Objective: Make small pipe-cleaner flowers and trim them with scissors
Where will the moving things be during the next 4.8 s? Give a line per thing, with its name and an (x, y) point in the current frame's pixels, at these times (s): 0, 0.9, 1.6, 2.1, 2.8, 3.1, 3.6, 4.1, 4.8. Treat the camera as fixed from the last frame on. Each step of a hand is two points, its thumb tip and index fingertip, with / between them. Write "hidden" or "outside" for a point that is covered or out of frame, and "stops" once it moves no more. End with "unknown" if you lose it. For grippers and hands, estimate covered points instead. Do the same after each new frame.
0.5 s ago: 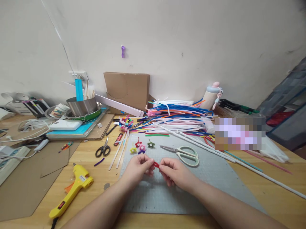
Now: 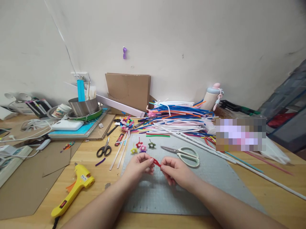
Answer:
short red looped pipe cleaner: (160, 165) (159, 166) (159, 169) (159, 166) (158, 169) (159, 166) (168, 171) (160, 162) (159, 170)
left hand: (156, 159)/(153, 163) (160, 169)/(158, 157) (158, 171)/(161, 173) (155, 166)/(155, 170) (156, 171)/(159, 171) (158, 163)/(155, 166) (158, 162)/(154, 167) (137, 145)/(136, 147) (157, 173)/(162, 165)
right hand: (159, 167)/(162, 171) (161, 169)/(163, 174) (161, 170)/(164, 175) (162, 167)/(163, 171) (161, 170)/(162, 174) (161, 167)/(162, 171) (161, 168)/(164, 173) (164, 161)/(165, 164) (189, 131)/(190, 125)

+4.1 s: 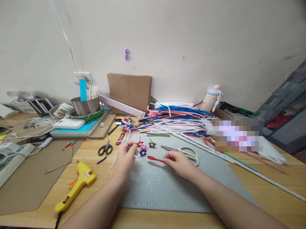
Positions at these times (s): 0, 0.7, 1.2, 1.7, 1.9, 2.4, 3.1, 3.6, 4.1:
short red looped pipe cleaner: (160, 161) (159, 168) (156, 165) stops
left hand: (138, 144)/(137, 145) (157, 171)/(163, 163) (161, 175)/(167, 173) (161, 196)/(171, 167) (166, 203)/(173, 182) (165, 202)/(171, 186) (169, 202)/(166, 193) (167, 202)/(164, 193) (166, 202)/(164, 194)
right hand: (164, 159)/(165, 162) (189, 131)/(190, 125) (178, 130)/(178, 129) (180, 121)/(181, 120) (181, 118)/(182, 119) (183, 117)/(183, 117) (177, 124)/(179, 123) (176, 117)/(173, 118) (162, 138)/(159, 141)

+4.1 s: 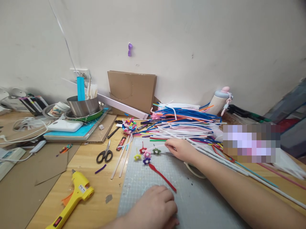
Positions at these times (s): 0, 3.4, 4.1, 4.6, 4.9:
long pink pipe cleaner: hidden (213, 175) (198, 194) (183, 221) (173, 224)
left hand: (177, 227)/(174, 215) (158, 185)/(161, 172) (157, 185)/(158, 189) (120, 225)/(121, 220) outside
right hand: (168, 146)/(165, 148) (175, 162)/(172, 162) (172, 189)/(170, 192) (155, 228)/(146, 228) outside

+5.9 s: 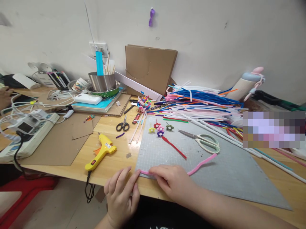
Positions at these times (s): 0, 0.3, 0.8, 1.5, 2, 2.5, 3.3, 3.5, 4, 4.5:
long pink pipe cleaner: (179, 176) (179, 176) (177, 174) (157, 145) (158, 135) (242, 174) (217, 171) (214, 170) (209, 174) (211, 173)
left hand: (134, 181)/(140, 172) (134, 182)/(140, 171) (134, 183)/(139, 172) (134, 183)/(138, 173) (133, 184)/(136, 176) (197, 139)/(191, 139) (189, 138)/(186, 141) (186, 135)/(183, 138) (185, 134)/(182, 134) (188, 135)/(184, 135)
right hand: (158, 177)/(149, 177) (157, 178)/(151, 180) (154, 174)/(153, 179) (146, 175)/(149, 178) (155, 182)/(153, 184) (199, 139)/(198, 141) (188, 140)/(186, 144) (186, 142)/(184, 144) (186, 139)/(185, 144) (184, 142)/(182, 144)

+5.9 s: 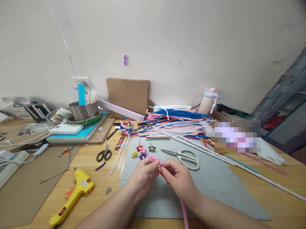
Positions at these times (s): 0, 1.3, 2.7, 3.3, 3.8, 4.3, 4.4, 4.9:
long pink pipe cleaner: (182, 202) (181, 197) (177, 171) (194, 162) (180, 176) (184, 216) (184, 215) (192, 211)
left hand: (161, 160)/(159, 163) (160, 161)/(156, 166) (162, 165)/(161, 169) (163, 170)/(163, 173) (166, 172)/(162, 175) (168, 175)/(162, 177) (168, 175)/(162, 177) (165, 168)/(161, 173)
right hand: (160, 168)/(160, 172) (162, 170)/(161, 173) (170, 171)/(163, 169) (172, 176)/(163, 174) (167, 176)/(165, 183) (167, 175)/(170, 179) (167, 176)/(172, 181) (166, 174)/(166, 176)

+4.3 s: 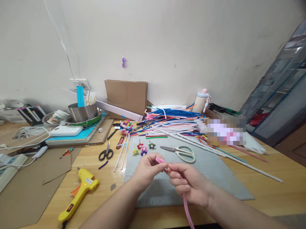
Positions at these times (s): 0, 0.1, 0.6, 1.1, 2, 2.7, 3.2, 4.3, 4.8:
long pink pipe cleaner: (185, 197) (184, 197) (191, 192) (183, 189) (184, 175) (182, 171) (165, 165) (186, 201) (170, 193)
left hand: (169, 165)/(164, 167) (170, 165)/(164, 167) (166, 159)/(163, 164) (167, 162)/(165, 166) (166, 161)/(166, 165) (166, 161)/(164, 166) (168, 164)/(163, 166) (168, 162)/(166, 165) (163, 156)/(161, 157)
right hand: (168, 167)/(171, 170) (168, 167)/(173, 171) (168, 165)/(167, 167) (167, 165)/(167, 169) (168, 167)/(165, 168) (170, 168)/(165, 168) (166, 164)/(171, 172) (167, 162)/(169, 170) (159, 156)/(163, 160)

